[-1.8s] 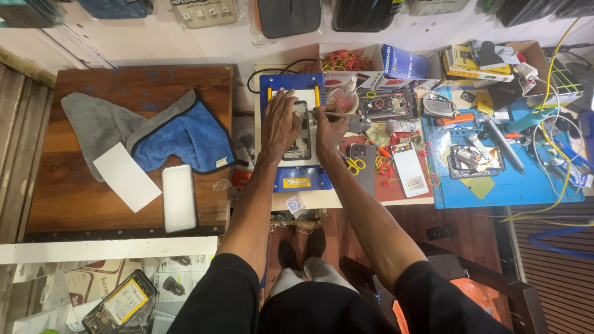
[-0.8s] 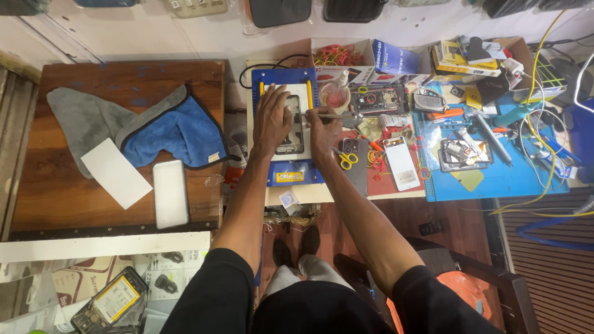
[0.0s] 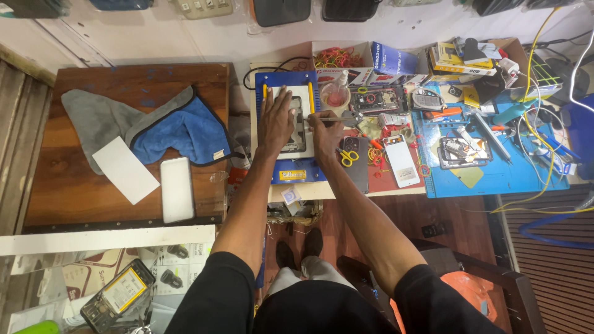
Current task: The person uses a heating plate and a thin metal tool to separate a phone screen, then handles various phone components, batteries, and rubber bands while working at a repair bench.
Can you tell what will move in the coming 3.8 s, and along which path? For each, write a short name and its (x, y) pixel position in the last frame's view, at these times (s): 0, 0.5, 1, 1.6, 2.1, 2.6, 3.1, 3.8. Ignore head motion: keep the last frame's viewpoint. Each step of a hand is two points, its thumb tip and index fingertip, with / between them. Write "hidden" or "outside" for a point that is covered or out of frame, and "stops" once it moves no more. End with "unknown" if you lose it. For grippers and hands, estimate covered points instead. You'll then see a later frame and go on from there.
thin metal pry tool: (332, 119) (330, 124) (332, 128) (341, 130) (336, 114) (334, 113) (336, 117) hidden
left hand: (293, 111)/(288, 92) (295, 119)/(287, 91) (287, 114)/(276, 89) (303, 117)/(300, 101) (307, 127)/(302, 126) (302, 127)/(299, 127) (292, 119)/(277, 96) (292, 123)/(280, 100)
right hand: (311, 117)/(313, 118) (314, 121)/(313, 122) (313, 125)/(314, 125) (321, 127)/(323, 124) (320, 122)/(316, 117) (314, 119)/(311, 120) (318, 122)/(316, 119) (305, 119)/(318, 104)

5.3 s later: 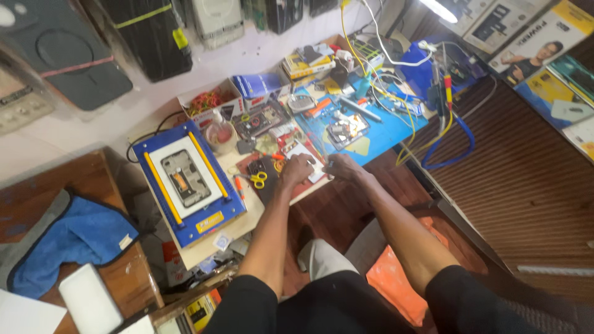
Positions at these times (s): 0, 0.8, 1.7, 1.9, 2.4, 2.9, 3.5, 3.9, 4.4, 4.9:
blue plastic packet: (257, 85) (257, 85) (257, 85) (259, 76) (252, 87) (260, 91) (268, 104) (264, 117) (264, 123) (284, 123)
left hand: (309, 167)/(313, 163) (296, 96)/(294, 100) (252, 68)/(226, 58) (243, 61)/(225, 63) (237, 78)/(224, 79) (250, 61)/(253, 67) (258, 74)/(262, 79) (255, 91)/(257, 97) (251, 107)/(256, 111) (290, 110)/(274, 102)
right hand: (323, 169)/(328, 170) (324, 111)/(329, 103) (295, 107)/(294, 109) (290, 92)/(289, 92) (274, 77)/(274, 82) (278, 85)/(277, 82) (286, 93)/(282, 91) (283, 105)/(282, 99) (285, 103)/(284, 96) (291, 101)/(281, 97)

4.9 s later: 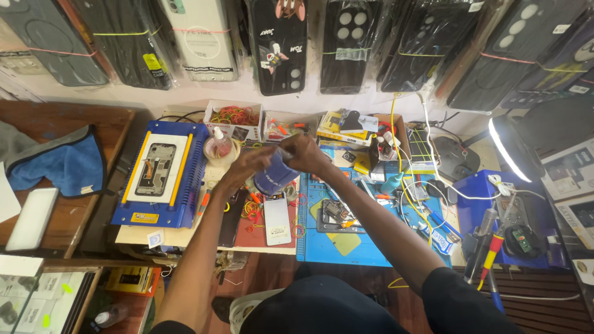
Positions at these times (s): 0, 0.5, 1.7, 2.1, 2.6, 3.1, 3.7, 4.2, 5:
blue plastic packet: (277, 173) (275, 174) (252, 179) (233, 199) (254, 186) (263, 153) (265, 141) (280, 155) (272, 176)
left hand: (271, 167)/(273, 150) (286, 180)/(292, 161) (265, 190)/(253, 171) (246, 211)/(235, 190) (243, 191)/(249, 174) (285, 171)/(286, 163) (279, 144)/(290, 126) (265, 167)/(272, 146) (283, 182)/(292, 165)
right hand: (284, 159)/(277, 150) (284, 156)/(277, 149) (259, 164)/(256, 158) (243, 168)/(236, 171) (274, 156)/(254, 166) (305, 158)/(288, 150) (342, 154)/(300, 141) (351, 160)/(310, 158) (342, 165)/(309, 165)

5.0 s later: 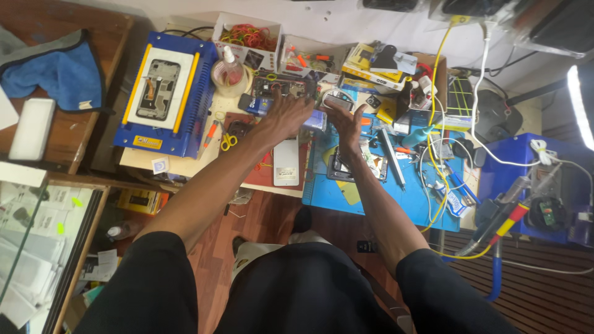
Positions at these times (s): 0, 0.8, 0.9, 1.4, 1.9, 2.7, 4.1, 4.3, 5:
blue plastic packet: (283, 111) (317, 98) (316, 93) (300, 96) (238, 126) (146, 205) hidden hidden hidden
phone screen with white back: (286, 162) (286, 162) (286, 162) (286, 162) (286, 162) (286, 162) (286, 162) (286, 162) (298, 154)
left hand: (294, 119)/(307, 102) (340, 97)/(304, 28) (339, 97)/(284, 34) (314, 88)/(289, 61) (223, 113)/(220, 76) (102, 183)/(104, 181) (216, 192)/(219, 201) (252, 180)/(257, 186) (292, 145)/(291, 139)
right hand: (364, 107)/(326, 103) (334, 106)/(321, 103) (331, 103)/(321, 98) (317, 100)/(305, 96) (285, 105)/(252, 117) (157, 204)/(163, 203) (218, 196)/(219, 195) (256, 180)/(252, 185) (305, 155)/(314, 157)

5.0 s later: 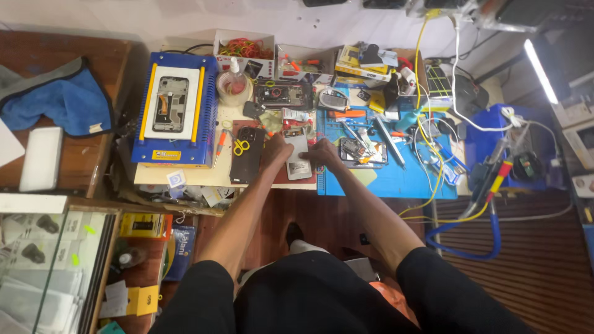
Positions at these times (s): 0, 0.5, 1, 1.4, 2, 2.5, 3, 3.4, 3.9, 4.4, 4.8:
phone screen with white back: (297, 154) (296, 127) (279, 131) (262, 136) (215, 178) (167, 249) (159, 246) (132, 232) hidden hidden hidden
left hand: (289, 147)/(287, 142) (273, 109)/(290, 122) (265, 121)/(271, 117) (246, 125)/(252, 119) (194, 165)/(202, 167) (151, 246)/(155, 241) (154, 261)/(158, 254) (155, 242)/(158, 238) (188, 231)/(193, 236) (251, 173)/(247, 173) (261, 152)/(257, 149)
right hand: (301, 156)/(310, 157) (310, 125)/(308, 121) (305, 112)/(302, 109) (280, 121)/(271, 121) (207, 164)/(205, 174) (179, 228)/(181, 235) (176, 231)/(176, 237) (147, 223)/(146, 227) (194, 228)/(191, 223) (252, 179)/(249, 177) (278, 143)/(275, 137)

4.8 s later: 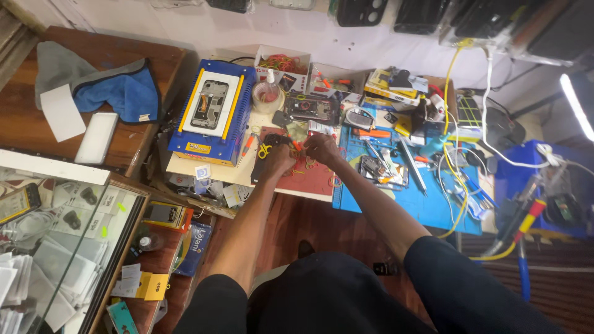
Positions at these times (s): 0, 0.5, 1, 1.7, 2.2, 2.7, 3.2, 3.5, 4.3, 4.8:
orange-handled screwdriver: (297, 146) (263, 141) (253, 137) (236, 130) (240, 105) (309, 145) (323, 118) (308, 107) (311, 97) (321, 102)
orange and silver screwdriver: (249, 143) (249, 143) (249, 143) (264, 134) (275, 128) (310, 146) (326, 116) (315, 102) (317, 91) (324, 97)
left hand: (291, 158)/(287, 155) (262, 142)/(258, 139) (287, 110)/(293, 120) (227, 97)/(250, 116) (255, 96)/(250, 110) (314, 114)/(317, 123) (329, 98)/(329, 104) (316, 87)/(316, 92) (315, 71)/(314, 80) (316, 78)/(322, 83)
right hand: (308, 152)/(306, 146) (305, 140)/(305, 141) (293, 136)/(292, 137) (255, 140)/(249, 133) (277, 127)/(277, 121) (326, 138)/(326, 143) (347, 99)/(345, 94) (334, 88)/(336, 86) stops

